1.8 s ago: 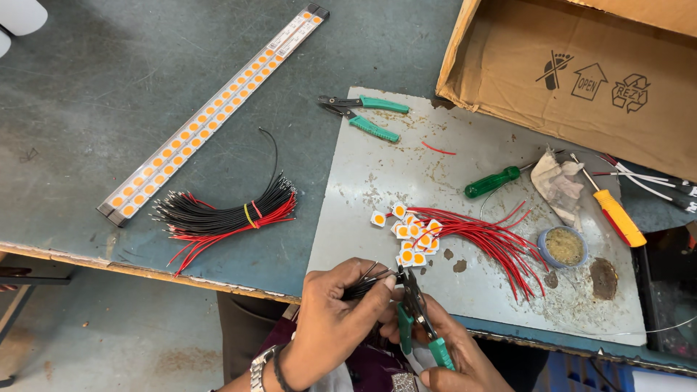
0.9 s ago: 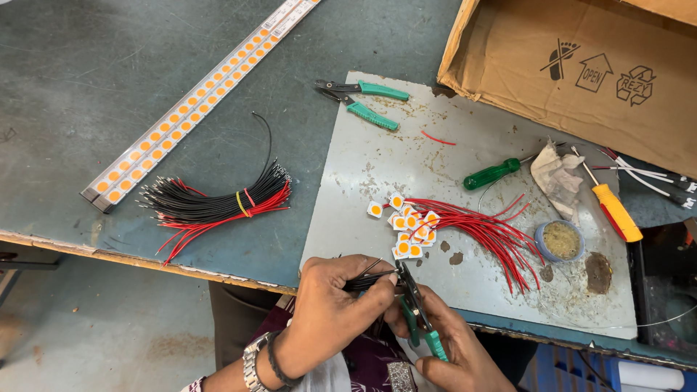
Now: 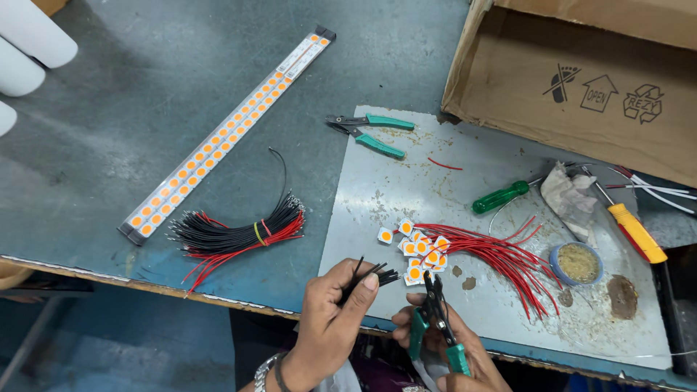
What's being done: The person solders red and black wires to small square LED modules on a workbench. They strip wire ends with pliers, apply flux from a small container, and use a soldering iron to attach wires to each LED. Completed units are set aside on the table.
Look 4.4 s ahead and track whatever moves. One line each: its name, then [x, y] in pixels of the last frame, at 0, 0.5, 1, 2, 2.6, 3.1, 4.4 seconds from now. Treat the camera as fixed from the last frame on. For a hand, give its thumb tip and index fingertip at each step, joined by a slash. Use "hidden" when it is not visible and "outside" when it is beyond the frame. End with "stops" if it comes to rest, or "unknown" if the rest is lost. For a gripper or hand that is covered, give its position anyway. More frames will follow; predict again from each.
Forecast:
green-handled wire stripper pliers: [437, 311] [434, 316] [473, 287] [405, 146] stops
small bunch of black wires: [365, 281] [368, 280] [367, 274] [440, 303] [451, 317] [466, 303] [383, 286]
left hand: [373, 279]/[379, 284] [375, 279]/[380, 293] [372, 275]/[385, 283] [430, 315]/[444, 326] [446, 339]/[436, 359] [472, 314]/[455, 331] [397, 289]/[400, 283]
right hand: [440, 375]/[414, 297] [439, 380]/[412, 301] [464, 334]/[449, 260] [441, 313]/[428, 290] [456, 322]/[459, 278] [492, 288]/[489, 268] [590, 289]/[657, 250]

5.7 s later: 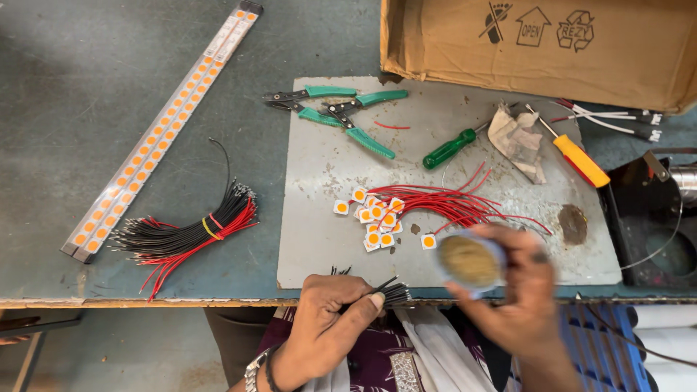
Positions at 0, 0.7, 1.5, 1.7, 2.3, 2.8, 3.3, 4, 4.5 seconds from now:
small bunch of black wires: [379, 294] [389, 295] [398, 292] [396, 293] [396, 295] [396, 294] [398, 293] [394, 291] [391, 289]
small round blue flux container: [470, 261] [429, 285] [427, 288] [434, 282] [430, 291] [428, 287] [427, 291] [440, 279] [436, 283]
left hand: [374, 297]/[370, 315] [382, 293]/[370, 315] [392, 289]/[380, 315] [390, 291]/[380, 316] [390, 294]/[373, 313] [391, 291]/[373, 312] [394, 290]/[376, 311] [391, 291]/[375, 307] [384, 293]/[380, 301]
right hand: [458, 287]/[501, 236] [423, 304]/[498, 273] [421, 307]/[496, 280] [425, 301]/[501, 267] [418, 314]/[508, 263] [420, 311]/[503, 262] [417, 314]/[499, 265] [428, 302]/[517, 249] [424, 309]/[513, 255]

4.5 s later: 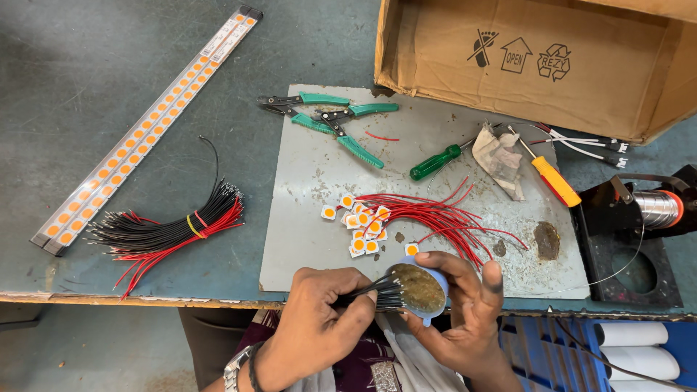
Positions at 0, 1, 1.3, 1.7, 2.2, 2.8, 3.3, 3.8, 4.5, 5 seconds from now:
left hand: [367, 296]/[363, 304] [373, 287]/[345, 312] [376, 285]/[348, 312] [377, 288]/[347, 312] [380, 289]/[355, 313] [378, 291]/[349, 312] [378, 294]/[348, 311] [379, 294]/[363, 302] [377, 295]/[363, 306] [380, 297]/[369, 306]
right hand: [405, 314]/[492, 263] [398, 321]/[482, 274] [396, 322]/[477, 278] [404, 320]/[486, 273] [405, 318]/[485, 273] [410, 312]/[494, 267] [410, 310]/[500, 264] [412, 308]/[504, 262] [414, 311]/[503, 268] [408, 316]/[493, 273]

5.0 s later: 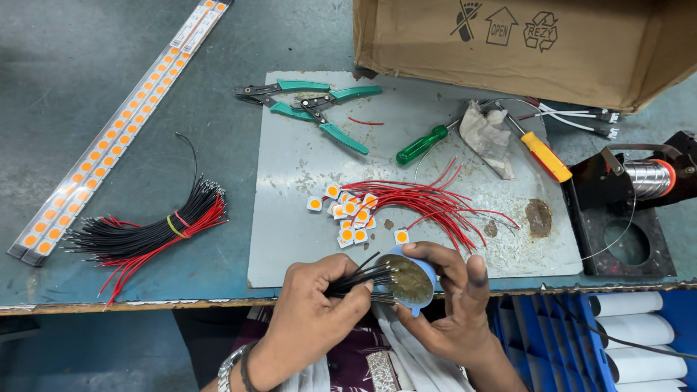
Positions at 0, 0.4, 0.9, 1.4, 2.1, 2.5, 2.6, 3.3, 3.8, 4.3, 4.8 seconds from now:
small bunch of black wires: [359, 281] [361, 281] [346, 272] [345, 271] [346, 273] [355, 292] [358, 293] [366, 292] [367, 293] [365, 287] [355, 281]
small round blue flux container: [405, 279] [405, 279] [391, 286] [385, 291] [384, 292] [410, 278] [407, 280] [400, 284] [395, 286] [405, 274] [405, 282]
left hand: [366, 288]/[356, 297] [368, 288]/[366, 295] [358, 277]/[357, 279] [357, 276]/[358, 278] [358, 280]/[358, 280] [357, 298]/[351, 301] [361, 301]/[352, 303] [374, 302]/[359, 300] [376, 300]/[361, 296] [371, 297]/[356, 297] [361, 286]/[346, 297]
right hand: [397, 304]/[478, 257] [398, 303]/[480, 256] [380, 316]/[391, 257] [376, 321]/[388, 258] [377, 322]/[400, 252] [399, 307]/[463, 240] [396, 311]/[461, 245] [397, 314]/[459, 251] [391, 317]/[453, 251] [399, 303]/[468, 237] [397, 302]/[469, 258]

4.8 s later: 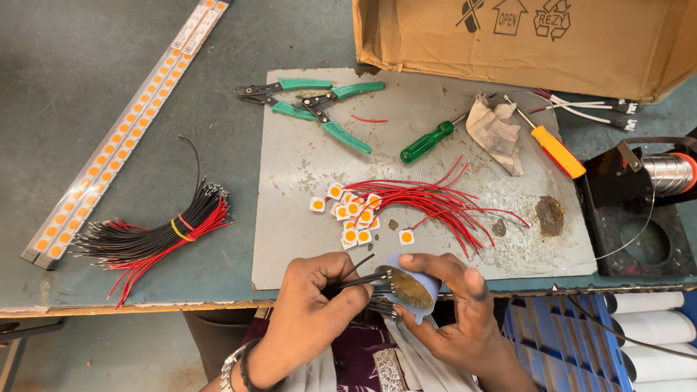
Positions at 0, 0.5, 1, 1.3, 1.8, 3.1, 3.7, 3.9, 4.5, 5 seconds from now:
small bunch of black wires: [357, 285] [356, 283] [358, 299] [352, 307] [353, 311] [354, 298] [352, 298] [354, 298] [350, 303] [351, 305]
small round blue flux container: [407, 287] [407, 288] [434, 278] [433, 283] [438, 281] [415, 288] [412, 292] [409, 295] [412, 294] [401, 298]
left hand: [363, 291]/[348, 302] [364, 288]/[349, 300] [358, 316]/[368, 287] [358, 326]/[377, 286] [353, 331]/[370, 290] [360, 303]/[347, 305] [355, 309]/[338, 309] [357, 309]/[339, 308] [349, 314]/[337, 310] [351, 318]/[340, 307]
right hand: [400, 307]/[472, 266] [401, 297]/[460, 292] [424, 311]/[536, 235] [424, 316]/[536, 232] [428, 315]/[545, 234] [405, 318]/[504, 258] [403, 322]/[503, 275] [401, 329]/[504, 279] [414, 335]/[518, 257] [403, 328]/[496, 270]

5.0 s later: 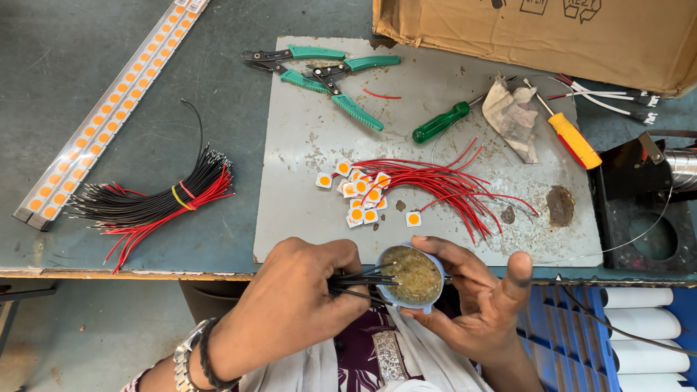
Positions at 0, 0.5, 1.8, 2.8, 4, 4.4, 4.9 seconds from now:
small bunch of black wires: [359, 281] [363, 283] [362, 277] [349, 265] [355, 274] [351, 270] [366, 279]
small round blue flux container: [411, 277] [408, 278] [411, 280] [423, 263] [421, 273] [420, 271] [410, 276]
left hand: [358, 294]/[347, 283] [359, 296]/[353, 280] [363, 295]/[345, 282] [360, 279]/[335, 286] [361, 288]/[333, 287] [362, 287]/[338, 286] [365, 295]/[346, 287]
right hand: [408, 307]/[515, 252] [404, 311]/[514, 258] [407, 313]/[520, 259] [418, 298]/[536, 242] [414, 303]/[534, 262] [412, 304]/[528, 256] [407, 308]/[520, 261]

